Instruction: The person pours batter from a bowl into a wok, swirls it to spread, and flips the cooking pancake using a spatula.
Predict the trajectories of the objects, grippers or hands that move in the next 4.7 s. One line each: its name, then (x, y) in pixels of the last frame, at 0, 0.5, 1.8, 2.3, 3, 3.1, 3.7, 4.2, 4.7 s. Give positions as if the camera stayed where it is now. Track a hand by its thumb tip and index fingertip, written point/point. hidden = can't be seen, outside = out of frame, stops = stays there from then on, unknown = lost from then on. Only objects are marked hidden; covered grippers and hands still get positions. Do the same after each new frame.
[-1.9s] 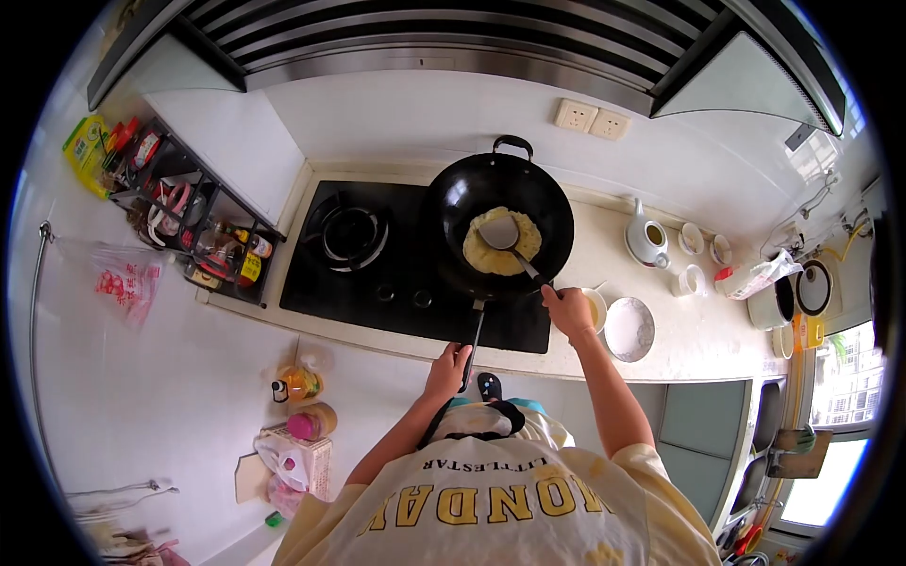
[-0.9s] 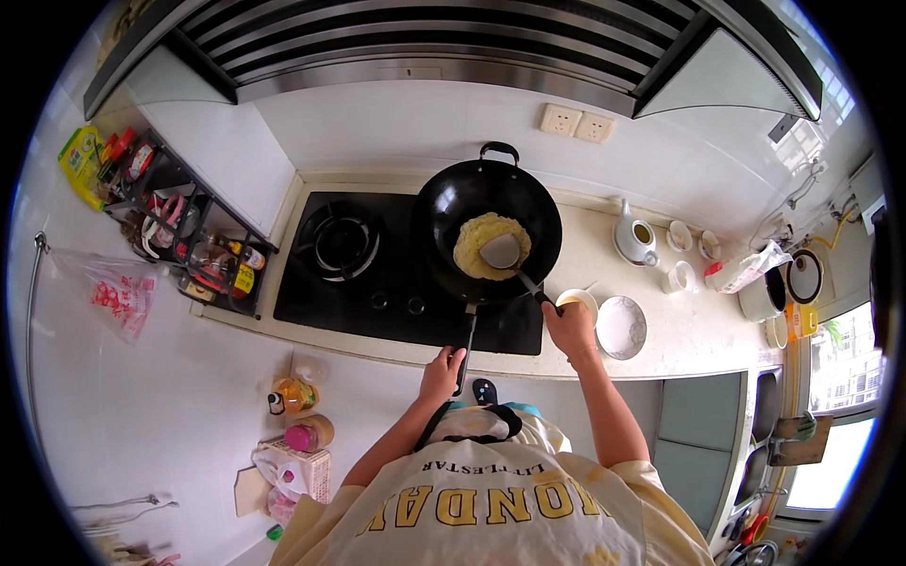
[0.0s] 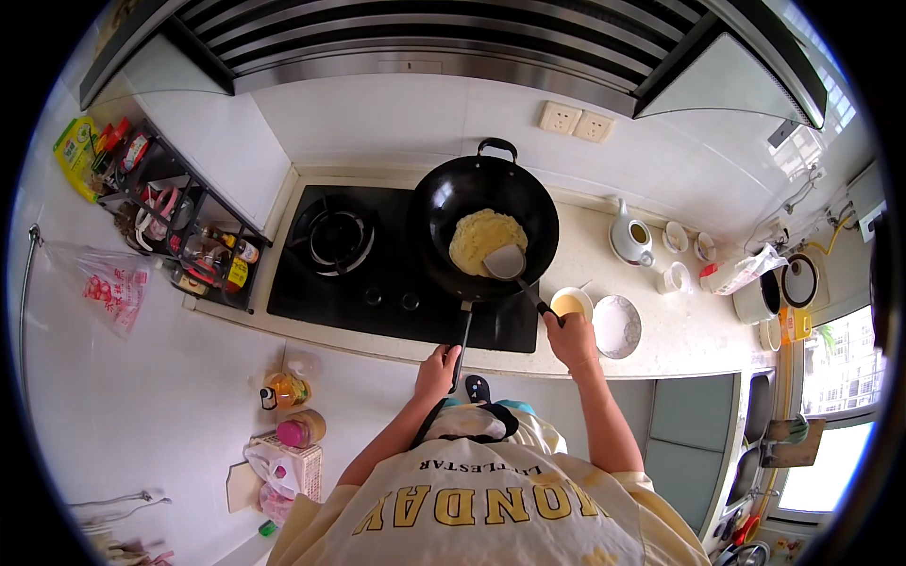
metal spatula with black handle: (522, 284) (527, 263) (546, 260) (562, 267) (541, 275) stops
left hand: (458, 347)/(454, 354) (458, 348)/(455, 357) (419, 331)/(411, 328) (433, 315)/(433, 329) (463, 348)/(458, 355) (463, 348)/(455, 357) (467, 341)/(465, 355) stops
right hand: (547, 314)/(559, 333) (548, 300)/(555, 312) (579, 311)/(576, 325) (591, 284)/(605, 298) (570, 301)/(585, 318) (569, 324)/(580, 340) (541, 352)/(553, 353) stops

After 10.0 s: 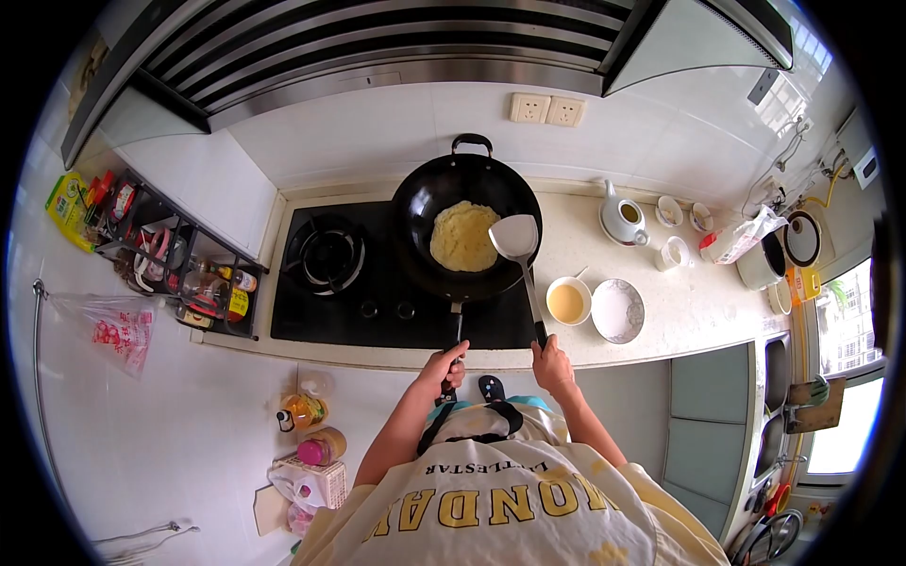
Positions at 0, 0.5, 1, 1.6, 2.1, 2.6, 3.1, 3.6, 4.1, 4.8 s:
metal spatula with black handle: (528, 276) (527, 275) (524, 275) (489, 254) (503, 270) (504, 263) (523, 277) (521, 250) (494, 268) (510, 223)
yellow pancake: (464, 236) (464, 236) (464, 236) (464, 236) (464, 236) (464, 236) (464, 236) (464, 236) (452, 234) (481, 174)
right hand: (534, 344)/(549, 347) (535, 343)/(550, 347) (533, 338)/(546, 347) (512, 278)/(522, 296) (530, 290)/(545, 308) (528, 284)/(541, 299) (549, 290)/(570, 289) (546, 228)/(546, 237) (516, 292)/(535, 302) (529, 271)/(539, 273)

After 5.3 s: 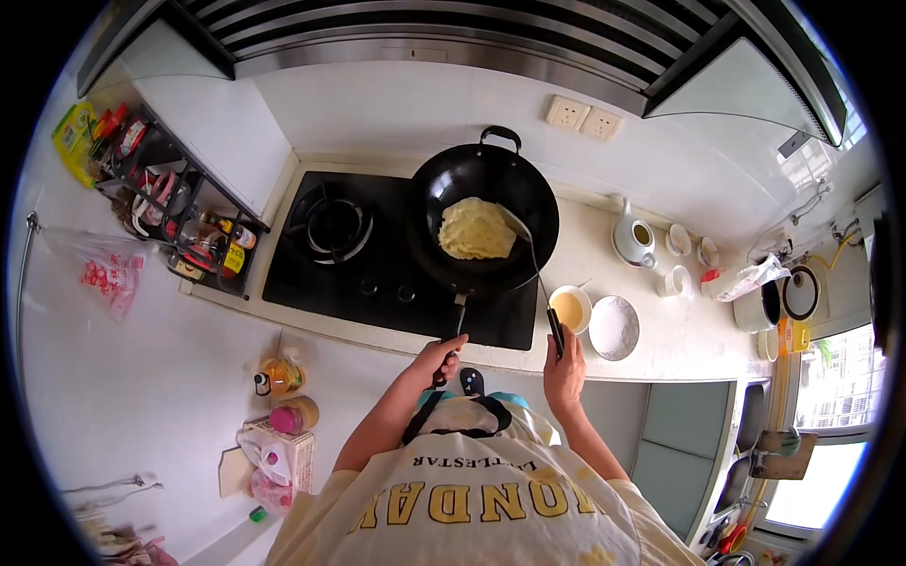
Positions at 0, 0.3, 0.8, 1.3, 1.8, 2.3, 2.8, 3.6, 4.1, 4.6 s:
metal spatula with black handle: (535, 266) (535, 260) (563, 219) (531, 222) (539, 196) (567, 245) (557, 255) (564, 265) (565, 270) (557, 271)
left hand: (463, 337)/(455, 352) (465, 337)/(455, 353) (461, 335)/(449, 353) (448, 331)/(440, 349) (407, 311)/(392, 305) (412, 298)/(404, 283) (413, 299)/(404, 284) (408, 300)/(412, 282) (421, 299)/(421, 308) (457, 346)/(442, 355)
right hand: (553, 339)/(564, 324) (561, 322)/(568, 315) (605, 219)/(604, 216) (575, 233)/(580, 237) (580, 238)/(588, 231) (600, 314)/(604, 310) (585, 326)/(589, 323) (589, 336)/(594, 333) (589, 336)/(586, 338) (581, 326)/(572, 335)

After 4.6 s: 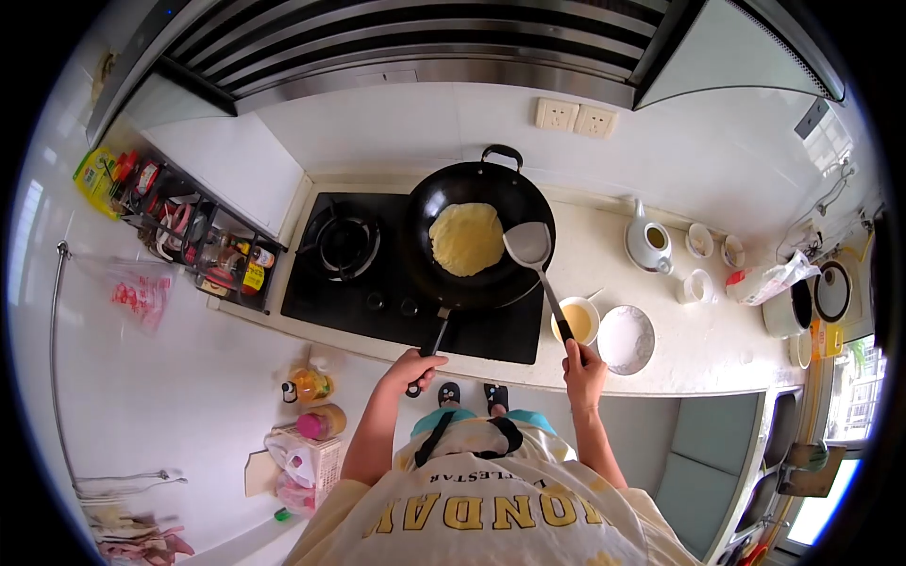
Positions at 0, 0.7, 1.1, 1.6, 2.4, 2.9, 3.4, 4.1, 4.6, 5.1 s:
metal spatula with black handle: (546, 284) (524, 281) (491, 277) (495, 288) (511, 278) (487, 288) (499, 283) (531, 283) stops
right hand: (571, 342)/(564, 351) (542, 336)/(548, 343) (519, 313)/(532, 315) (525, 320)/(528, 339) (543, 307)/(553, 317) (527, 314)/(538, 318) (539, 312)/(550, 321) (558, 332)/(561, 346) (549, 330)/(553, 346) (546, 331)/(548, 350)

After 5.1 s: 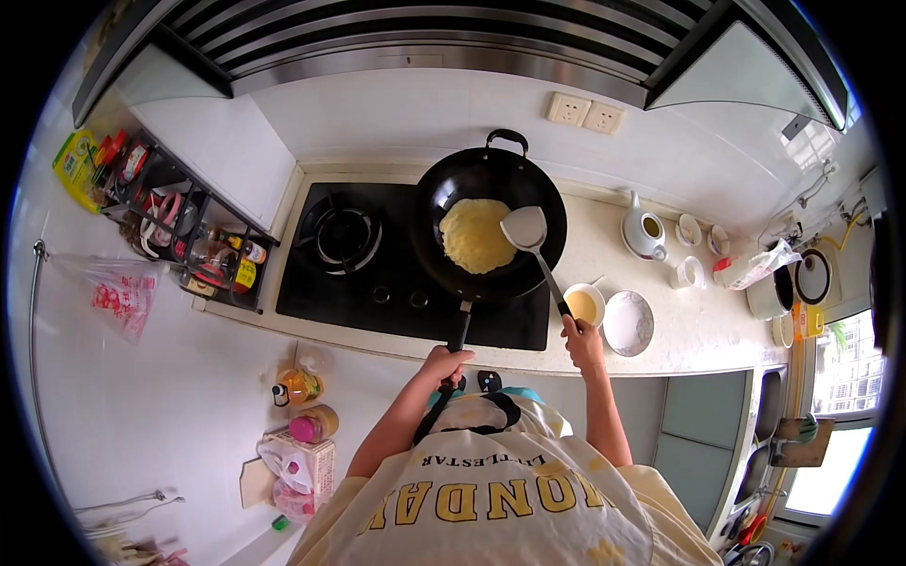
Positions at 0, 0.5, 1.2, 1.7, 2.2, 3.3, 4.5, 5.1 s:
metal spatula with black handle: (545, 266) (545, 266) (544, 266) (563, 237) (542, 247) (547, 198) (520, 272) (501, 246)
yellow pancake: (477, 235) (477, 235) (477, 235) (477, 235) (472, 233) (476, 233) (467, 228) (468, 200)
right hand: (566, 316)/(566, 334) (566, 315)/(567, 334) (567, 314)/(570, 329) (605, 227)/(606, 225) (583, 250)/(602, 258) (586, 188)/(601, 186) (558, 281)/(561, 280) (524, 284)/(530, 307)

